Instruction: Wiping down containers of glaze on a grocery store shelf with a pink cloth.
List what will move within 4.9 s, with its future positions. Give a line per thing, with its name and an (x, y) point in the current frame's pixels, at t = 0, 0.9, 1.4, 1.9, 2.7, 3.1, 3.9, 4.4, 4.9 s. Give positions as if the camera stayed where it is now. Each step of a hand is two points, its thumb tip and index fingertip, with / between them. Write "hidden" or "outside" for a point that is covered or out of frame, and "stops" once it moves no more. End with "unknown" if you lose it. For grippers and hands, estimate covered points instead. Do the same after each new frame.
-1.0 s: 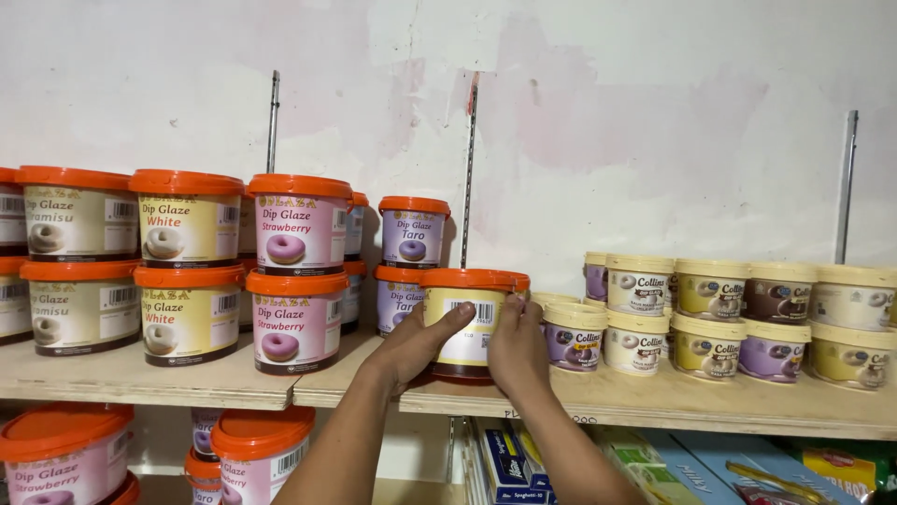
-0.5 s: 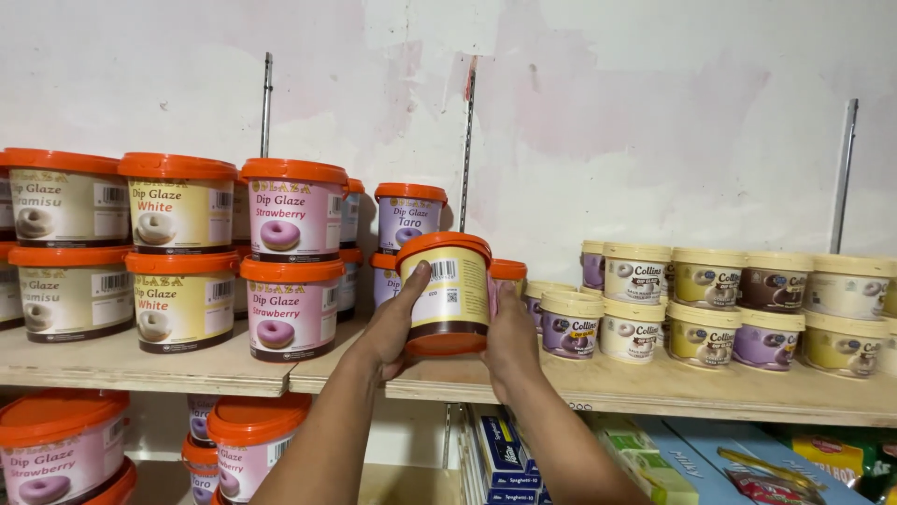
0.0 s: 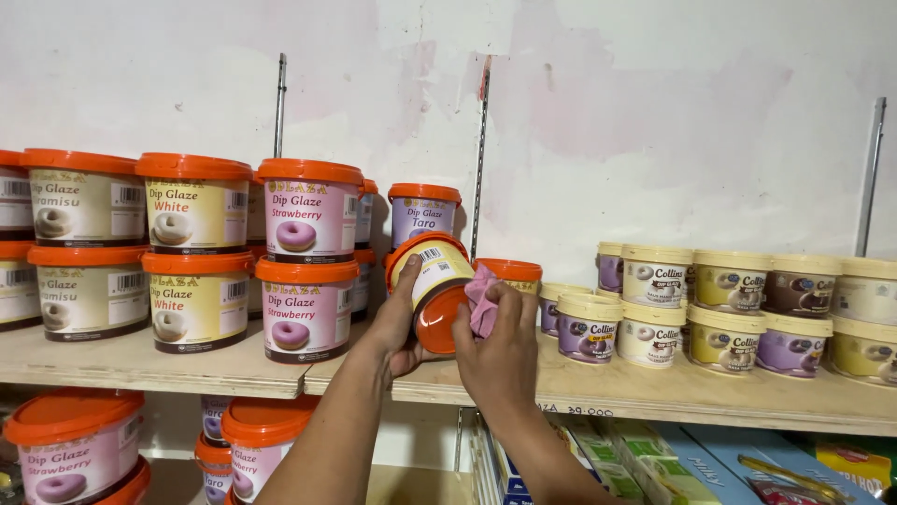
small yellow Dip Glaze White tub with orange lid: (435, 293) (448, 296) (446, 301) (438, 282) (459, 314) (477, 316) (471, 312) (479, 316) (485, 315)
pink cloth: (482, 299) (447, 340) (454, 296) (504, 318) (484, 306) (497, 318) (399, 295) hidden hidden
left hand: (415, 258)/(447, 284) (421, 258)/(452, 297) (425, 259)/(456, 295) (454, 275)/(435, 288) (491, 315)/(426, 279) (452, 282)/(446, 285) (401, 302)/(397, 286) (415, 330)/(414, 322) (424, 327)/(415, 328)
right hand: (462, 312)/(490, 289) (453, 368)/(448, 355) (456, 326)/(438, 295) (504, 317)/(503, 293) (486, 325)/(477, 286) (498, 356)/(519, 294) (447, 303)/(483, 261) (485, 293)/(507, 279) (450, 312)/(535, 257)

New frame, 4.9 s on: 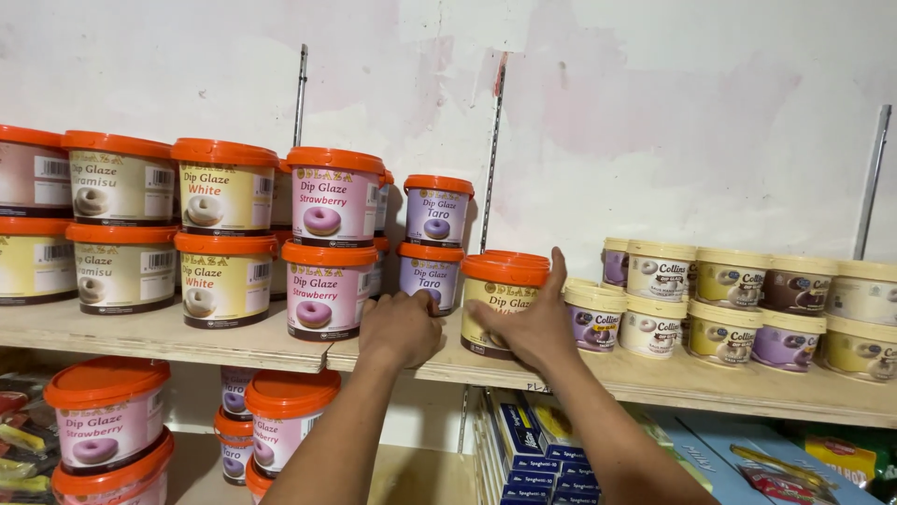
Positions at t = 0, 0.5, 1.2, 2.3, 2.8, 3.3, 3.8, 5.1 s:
small yellow Dip Glaze White tub with orange lid: (502, 307) (521, 268) (529, 210) (519, 220) (521, 221) (521, 220) (521, 221) (528, 218)
left hand: (440, 317)/(430, 319) (437, 325)/(435, 325) (432, 328)/(432, 330) (440, 333)/(446, 330) (441, 333)/(452, 327) stops
right hand: (468, 303)/(551, 252) (478, 281)/(560, 216) (502, 220)/(565, 171) (489, 239)/(566, 209) (486, 246)/(552, 222) (492, 230)/(534, 229) (494, 228)/(539, 224) (448, 196)/(474, 186)

